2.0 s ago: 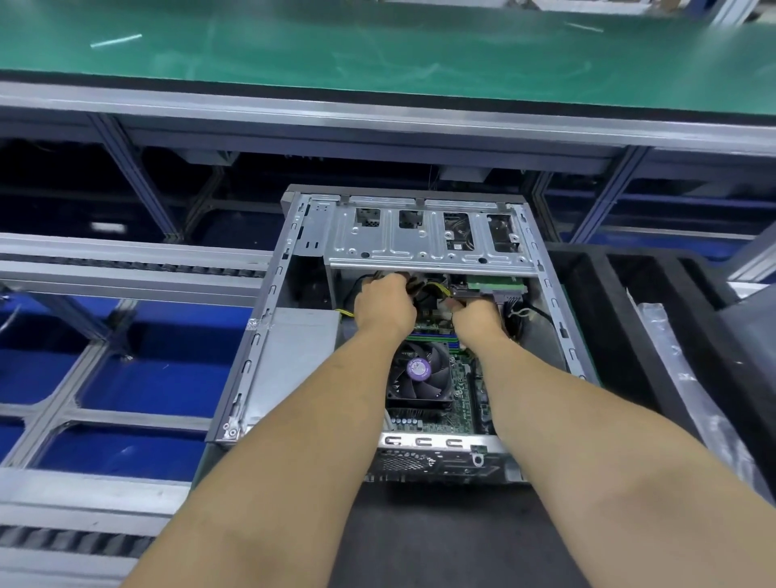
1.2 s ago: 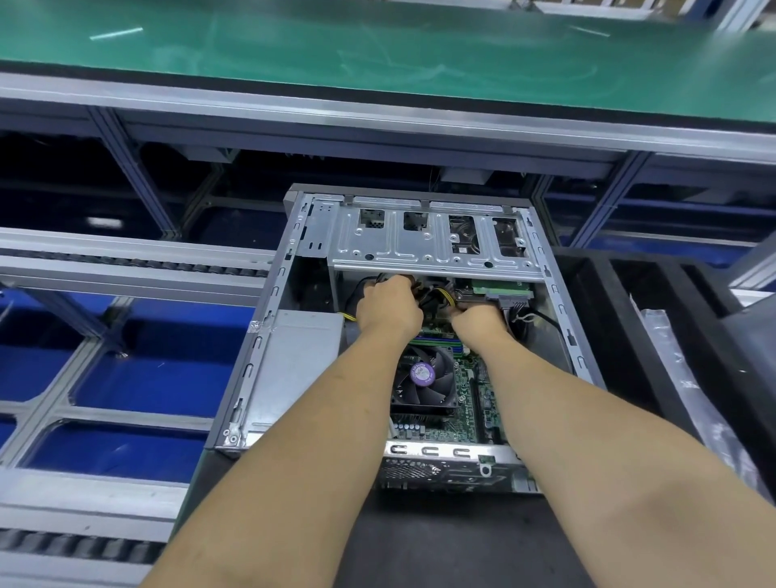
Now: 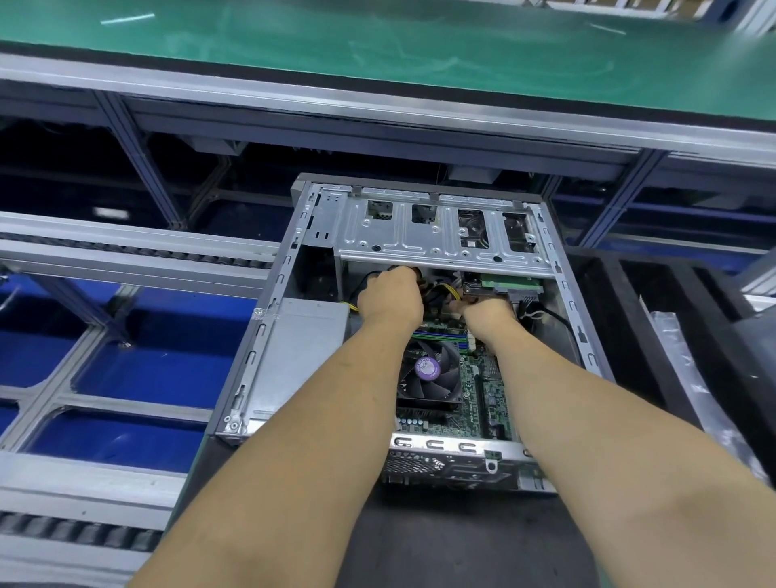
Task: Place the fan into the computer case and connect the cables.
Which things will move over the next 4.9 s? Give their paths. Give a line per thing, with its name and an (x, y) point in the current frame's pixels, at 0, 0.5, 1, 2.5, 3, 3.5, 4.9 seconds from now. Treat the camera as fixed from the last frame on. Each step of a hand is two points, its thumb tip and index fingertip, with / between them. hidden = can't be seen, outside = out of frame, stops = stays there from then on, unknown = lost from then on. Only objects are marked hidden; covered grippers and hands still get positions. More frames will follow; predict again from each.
right hand: (455, 302)/(459, 310) (450, 305)/(462, 317) (455, 297)/(464, 308) (433, 309)/(438, 297) (443, 300)/(437, 293) (439, 303)/(432, 301) (437, 311)/(436, 304)

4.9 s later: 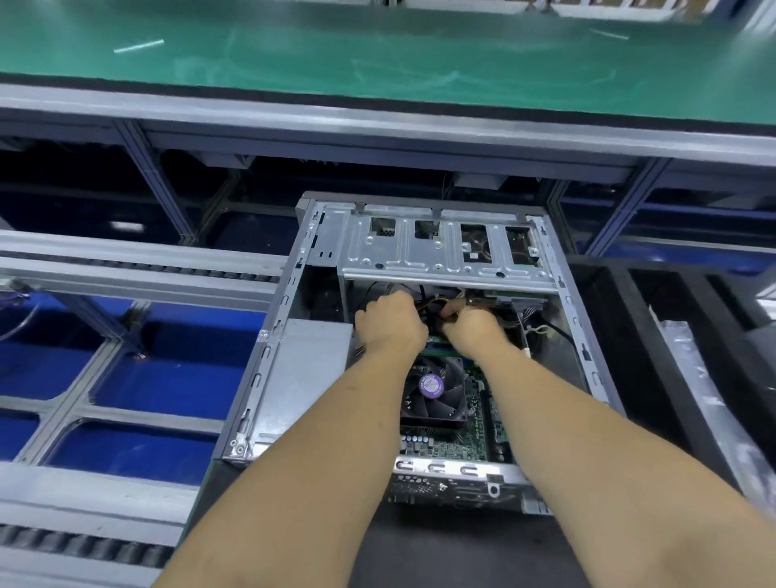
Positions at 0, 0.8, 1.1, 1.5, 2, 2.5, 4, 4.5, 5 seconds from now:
black case fan with round label: hidden hidden outside outside outside outside (470, 326) (468, 409) (472, 373)
left hand: (407, 324)/(405, 319) (618, 262)/(627, 272) (704, 344)/(704, 353) (695, 371)/(690, 383) (676, 373)/(670, 370) (674, 372)/(670, 380) (424, 297)/(427, 293) (439, 300)/(445, 313) (451, 296)/(433, 345)
right hand: (441, 327)/(440, 320) (614, 269)/(554, 280) (673, 461)/(692, 474) (688, 540)/(677, 533) (681, 580)/(661, 535) (698, 553)/(683, 543) (500, 319)/(497, 303) (474, 334)/(472, 328) (491, 328)/(479, 339)

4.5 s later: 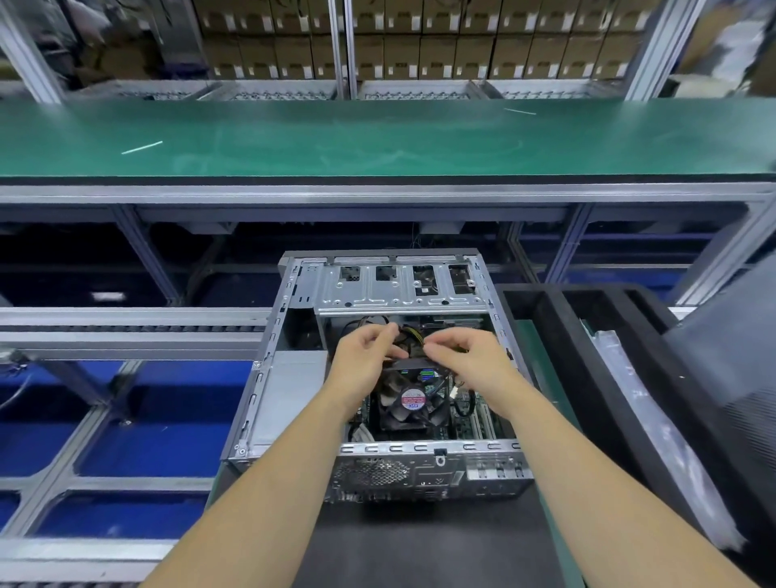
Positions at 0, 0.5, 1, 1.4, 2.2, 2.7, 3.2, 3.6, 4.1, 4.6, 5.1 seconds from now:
black case fan with round label: (412, 396) (410, 367) (421, 419) (425, 460) (414, 456) (404, 455) (401, 461) (397, 457) (400, 461) stops
left hand: (394, 324)/(401, 335) (399, 319)/(393, 360) (443, 422)/(391, 412) (424, 478)/(394, 453) (456, 461)/(402, 463) (446, 437)/(391, 442) (436, 445)/(401, 458) (430, 431)/(396, 444) (435, 436)/(402, 451) stops
right hand: (423, 348)/(420, 343) (434, 342)/(426, 350) (470, 430)/(466, 436) (488, 467)/(480, 471) (477, 490)/(488, 489) (459, 473)/(457, 481) (473, 473)/(461, 464) (453, 467)/(469, 479) (475, 454)/(473, 463) (468, 461)/(459, 472) (476, 467)/(472, 470)

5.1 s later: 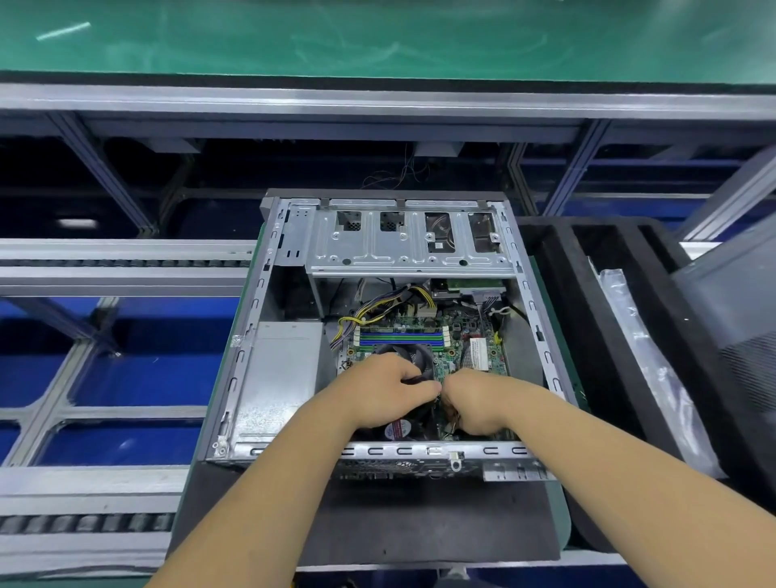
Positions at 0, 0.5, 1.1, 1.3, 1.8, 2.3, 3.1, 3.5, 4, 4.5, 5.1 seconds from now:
black case fan with round label: (399, 427) (400, 427) (400, 427) (401, 427) (401, 427) (400, 428) (401, 430) (401, 430) (401, 431) (401, 432) (418, 417)
left hand: (439, 386)/(396, 397) (441, 387)/(398, 399) (442, 387)/(398, 400) (443, 388)/(398, 400) (443, 388)/(401, 403) (444, 388)/(401, 403) (445, 388)/(402, 403) (446, 388)/(404, 404) (446, 388)/(403, 404) (448, 393)/(404, 407) (441, 393)/(406, 411)
right hand: (473, 411)/(470, 415) (468, 417)/(469, 422) (469, 412)/(468, 419) (469, 413)/(468, 420) (469, 416)/(471, 422) (470, 412)/(469, 417) (471, 413)/(470, 418) (471, 418)/(471, 424) (467, 422)/(473, 427) (470, 416)/(469, 420) (462, 404)/(452, 409)

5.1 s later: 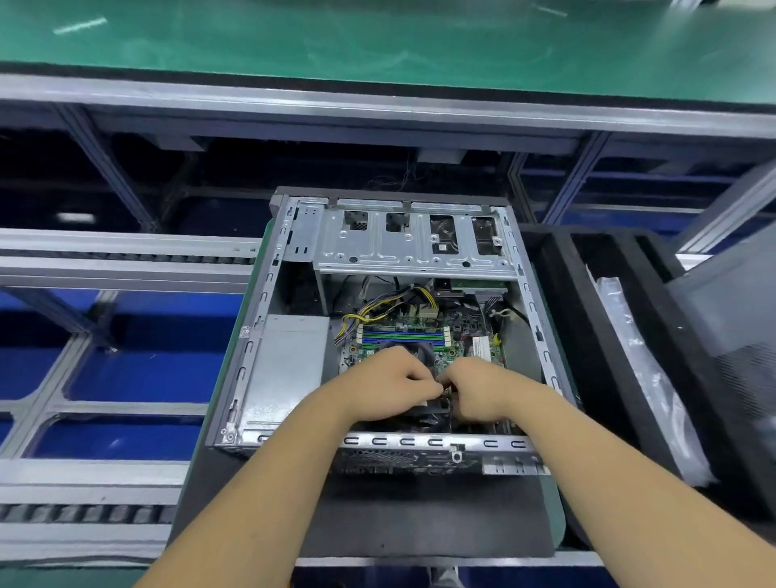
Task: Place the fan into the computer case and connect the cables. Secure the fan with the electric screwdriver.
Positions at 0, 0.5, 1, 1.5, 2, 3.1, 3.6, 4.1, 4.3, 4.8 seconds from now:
open metal computer case: (394, 332) (398, 334) (400, 312) (397, 307) (397, 307) (397, 307) (397, 307) (397, 307) (367, 304) (395, 308)
black case fan with round label: (418, 413) (424, 376) (424, 376) (424, 376) hidden hidden hidden hidden hidden hidden
black electric screwdriver: hidden hidden hidden hidden outside outside (235, 501) (481, 309) (495, 331) (494, 339)
left hand: (442, 390)/(408, 406) (304, 293)/(277, 259) (308, 271)/(287, 254) (395, 296)/(389, 284) outside outside (212, 468)/(245, 440) (506, 297)/(490, 306) (521, 308)/(506, 326) (519, 324)/(502, 327)
right hand: (461, 403)/(452, 408) (528, 317)/(547, 278) (527, 281)/(534, 265) (431, 310)/(409, 285) outside outside (232, 544)/(205, 493) (529, 285)/(519, 273) (522, 298)/(535, 259) (585, 423)/(577, 417)

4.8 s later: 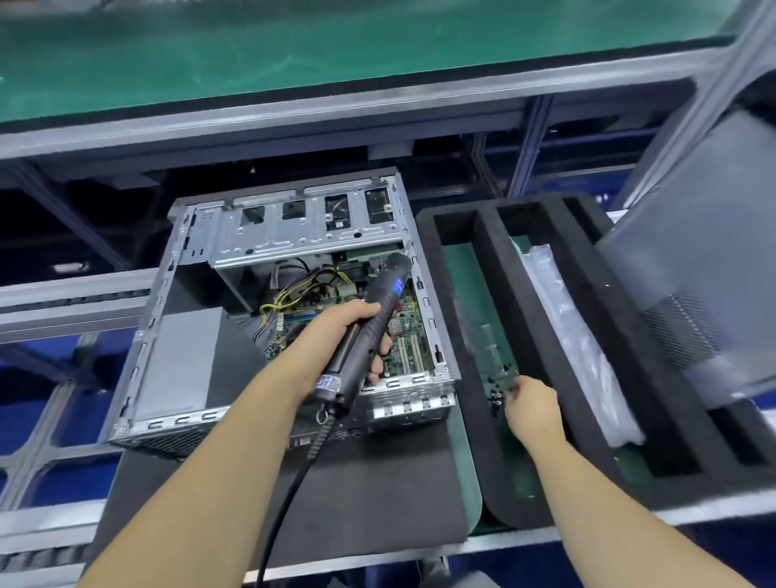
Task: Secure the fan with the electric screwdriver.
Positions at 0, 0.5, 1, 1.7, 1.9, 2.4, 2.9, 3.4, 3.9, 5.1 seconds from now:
black electric screwdriver: (364, 332) (362, 334) (363, 334) (362, 334) (362, 334) (362, 333) (362, 335) (362, 333) (323, 360) (280, 487)
left hand: (384, 313)/(390, 317) (380, 316)/(388, 317) (383, 314)/(391, 321) (383, 315)/(392, 322) (382, 314)/(393, 322) (384, 314)/(392, 322) (383, 312)/(391, 323) (380, 312)/(390, 321) (328, 355)/(345, 356) (296, 486)/(316, 440)
right hand: (515, 399)/(511, 394) (508, 408)/(502, 394) (501, 407)/(497, 400) (499, 402)/(496, 399) (503, 400)/(500, 391) (491, 395)/(491, 396) (499, 400)/(493, 404) (489, 381)/(492, 386) (478, 290)/(462, 282) (327, 314)/(328, 320)

